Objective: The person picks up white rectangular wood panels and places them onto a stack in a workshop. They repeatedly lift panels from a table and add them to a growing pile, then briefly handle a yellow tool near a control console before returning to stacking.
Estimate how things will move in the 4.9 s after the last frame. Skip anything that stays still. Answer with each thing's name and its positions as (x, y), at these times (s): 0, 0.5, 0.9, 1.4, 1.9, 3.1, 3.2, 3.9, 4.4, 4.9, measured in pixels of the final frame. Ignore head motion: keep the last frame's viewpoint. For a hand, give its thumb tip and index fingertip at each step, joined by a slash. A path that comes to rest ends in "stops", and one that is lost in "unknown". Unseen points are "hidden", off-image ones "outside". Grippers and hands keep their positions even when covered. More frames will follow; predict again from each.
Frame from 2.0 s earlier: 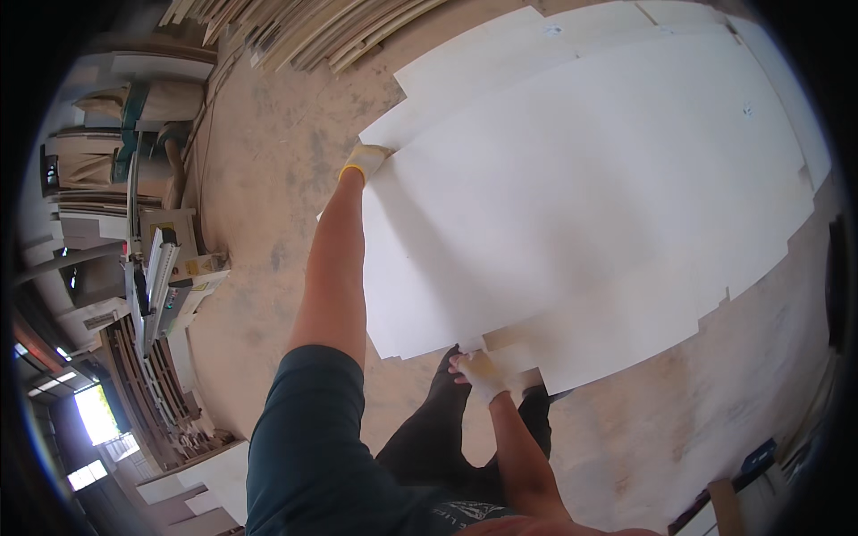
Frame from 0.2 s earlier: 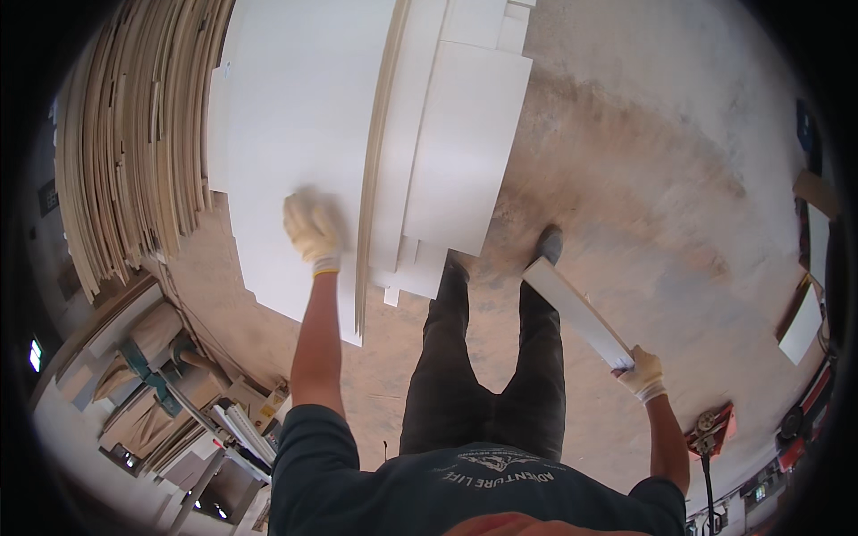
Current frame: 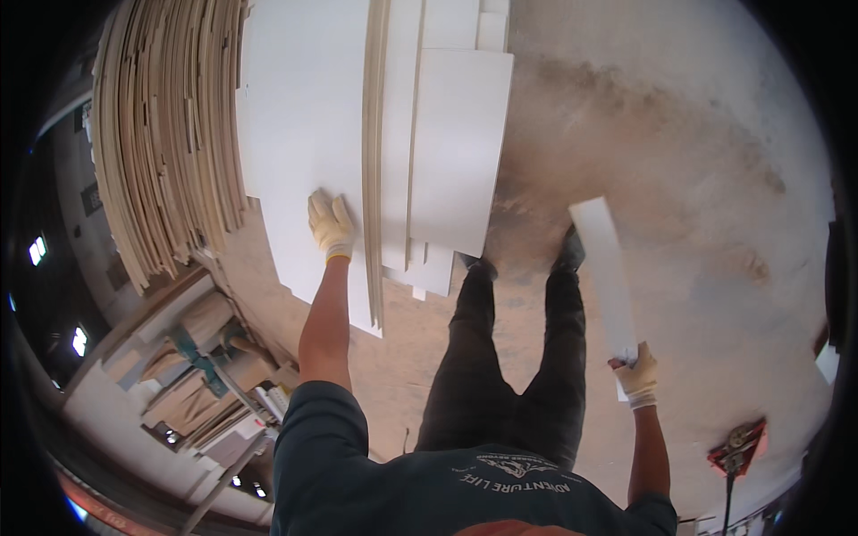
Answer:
narrow white board: (609, 288) (648, 297) (647, 297) (602, 213) outside outside outside hidden hidden hidden
left hand: (341, 197)/(322, 189) (359, 208)/(329, 195) (348, 174)/(312, 166) (354, 167)/(316, 161) (381, 172)/(337, 170) outside/(569, 29) outside unknown
right hand: (611, 362)/(632, 354) (630, 357)/(641, 354) (632, 347)/(638, 348) (608, 289)/(622, 270) (515, 16)/outside unknown

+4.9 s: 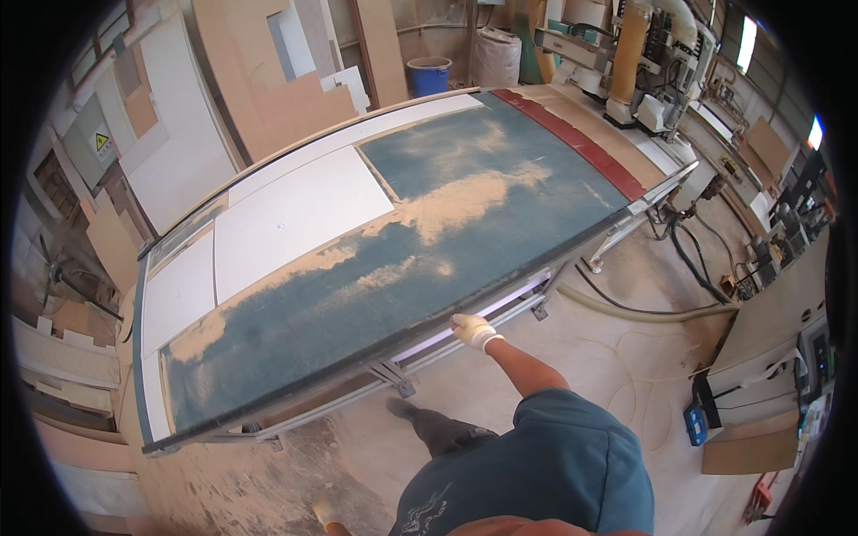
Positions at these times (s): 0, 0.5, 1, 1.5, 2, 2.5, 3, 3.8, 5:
large white rectangular panel: (298, 214) (298, 214) (281, 227) (315, 264) (325, 315) (299, 479) outside outside hidden
left hand: (328, 491)/(330, 493) (246, 341)/(242, 343) (230, 295)/(221, 305) (239, 330)/(245, 347) (254, 375)/(263, 384) outside outside unknown
right hand: (455, 327)/(454, 324) (409, 242)/(415, 234) (398, 211)/(406, 204) (440, 221)/(449, 225) (365, 281)/(374, 283) (323, 372)/(331, 370) (316, 473)/(323, 466) outside outside

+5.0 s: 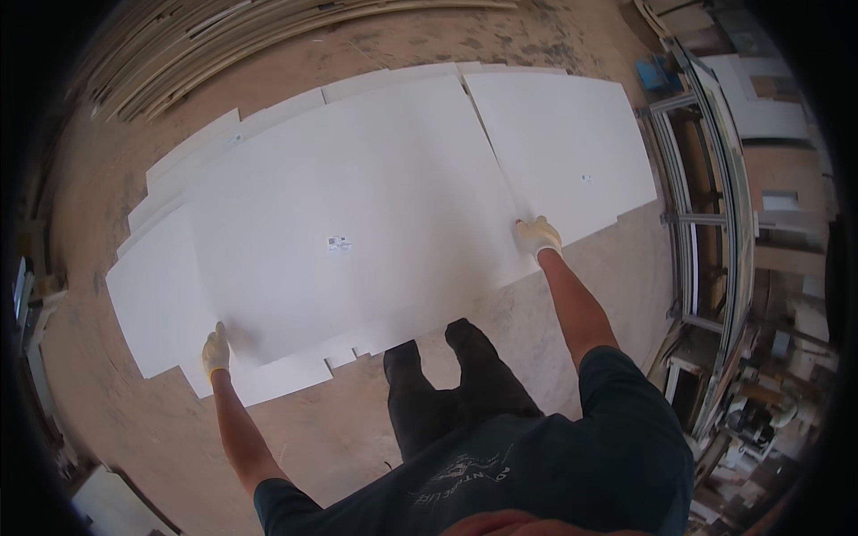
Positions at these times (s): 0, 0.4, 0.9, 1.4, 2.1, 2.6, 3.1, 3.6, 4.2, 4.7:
large white rectangular panel: (346, 228) (358, 226) (360, 225) (421, 194) stops
left hand: (217, 321)/(212, 333) (225, 278)/(215, 285) (221, 276)/(214, 283) (318, 292)/(305, 288) (542, 271)/(537, 270) (629, 172)/(621, 167) (681, 212)/(675, 209) (636, 151)/(631, 148) (681, 86)/(677, 87) (699, 80)/(694, 78)
right hand: (519, 222)/(533, 232) (490, 260)/(485, 264) (483, 259)/(478, 262) (465, 324)/(464, 328) (640, 326)/(632, 324) (656, 307)/(650, 310) (675, 278)/(671, 282) (718, 175)/(716, 172) (717, 153)/(719, 156) (714, 144)/(721, 150)

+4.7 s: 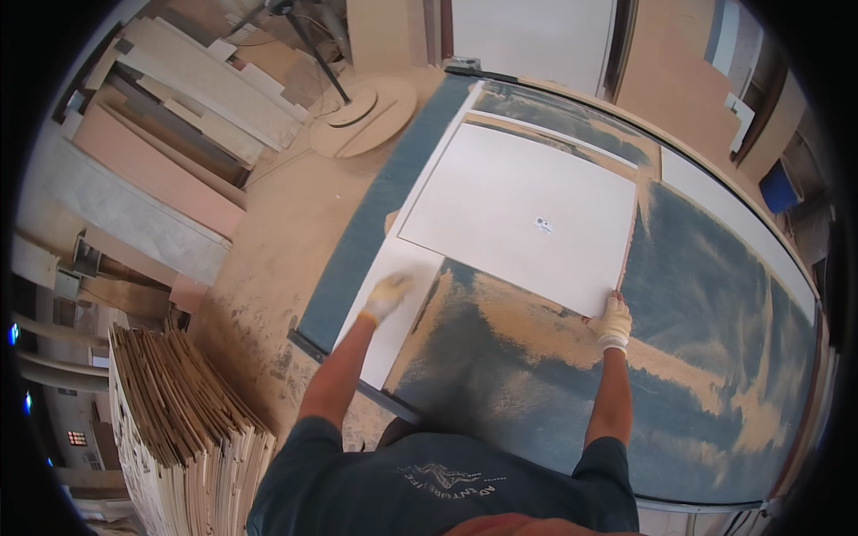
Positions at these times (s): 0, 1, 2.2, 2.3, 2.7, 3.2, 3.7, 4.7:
smaller white rectangular panel: (530, 217) (501, 322) (180, 490) (180, 498) outside outside outside outside
left hand: (410, 282)/(408, 278) (420, 279)/(434, 292) outside/(223, 532) outside outside outside outside outside
right hand: (587, 318)/(616, 292) (634, 412)/(619, 413) (185, 445)/(192, 444) (182, 451)/(189, 450) (192, 505)/(199, 505) outside outside outside

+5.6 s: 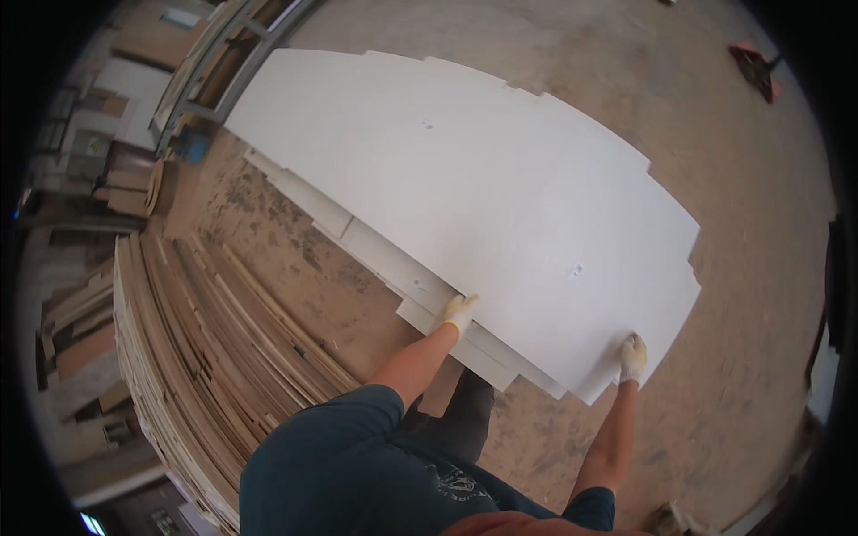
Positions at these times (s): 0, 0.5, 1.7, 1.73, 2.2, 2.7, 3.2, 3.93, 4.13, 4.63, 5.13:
smaller white rectangular panel: (579, 275) (564, 255) stops
L-shaped white offcut: hidden hidden (163, 119) (163, 119) (163, 119) (163, 119) (164, 119) (153, 122) (153, 133) (142, 149) (136, 142)
thin white wood strip: hidden hidden hidden hidden hidden (170, 90) (170, 90) (159, 86) (155, 67) (122, 114) (120, 181)
left hand: (478, 295)/(471, 298) (393, 302)/(403, 314) (217, 230)/(222, 235) (215, 224)/(220, 229) (178, 180)/(182, 181) (163, 148)/(166, 149) (171, 124)/(170, 128) (164, 118)/(162, 119) (163, 105)/(162, 109) (146, 122)/(148, 123) (145, 131)/(145, 130)
right hand: (628, 342)/(632, 333) (416, 329)/(410, 324) (207, 158)/(212, 155) (203, 161)/(208, 159) (239, 142)/(245, 142) (173, 116)/(176, 114) (177, 116)/(181, 108) (165, 117)/(168, 120) (165, 134)/(169, 138) (130, 170)/(128, 170) (112, 203)/(114, 209)

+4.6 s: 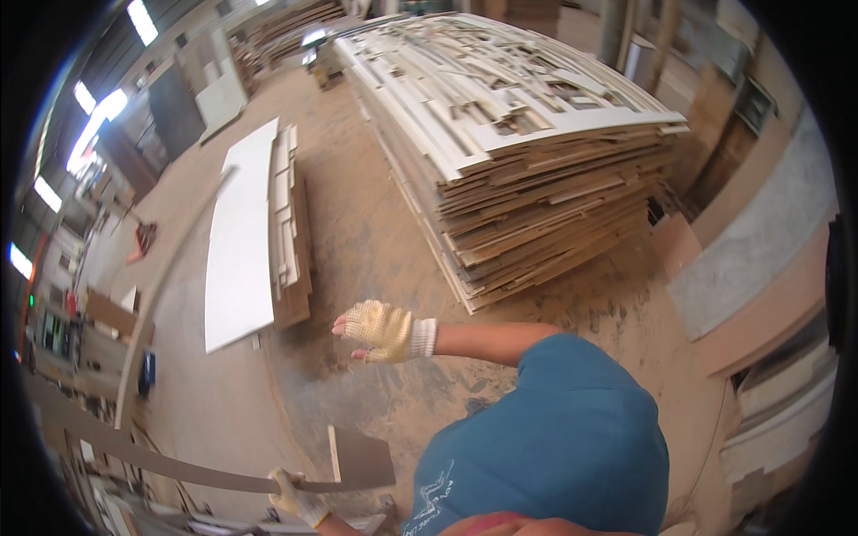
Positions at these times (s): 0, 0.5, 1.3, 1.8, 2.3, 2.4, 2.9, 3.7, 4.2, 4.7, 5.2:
L-shaped white offcut: (355, 462) (320, 464) (382, 384) (344, 372) (308, 306) (298, 281) (297, 155) (296, 96) (297, 71) (294, 66) (313, 38)
thin white wood strip: (158, 288) (350, 291) (506, 234) (544, 158) (427, 82) (436, 92) hidden hidden hidden hidden hidden
left hand: (274, 471)/(285, 480) (282, 439)/(284, 446) (310, 324)/(314, 335) (276, 340)/(280, 350) (265, 288)/(266, 295) (262, 266)/(263, 272) (254, 156)/(255, 160) (289, 91)/(287, 96) (277, 72)/(278, 74) (270, 68)/(271, 70) (319, 31)/(320, 29)
right hand: (356, 358)/(338, 333) (458, 284)/(459, 261) (542, 306)/(544, 294) (570, 208)/(573, 200) (436, 95)/(443, 89) (444, 102)/(452, 94) (471, 113)/(471, 109) (475, 117)/(495, 123) (405, 19)/(411, 18) (321, 53)/(322, 53) (304, 53)/(314, 52)

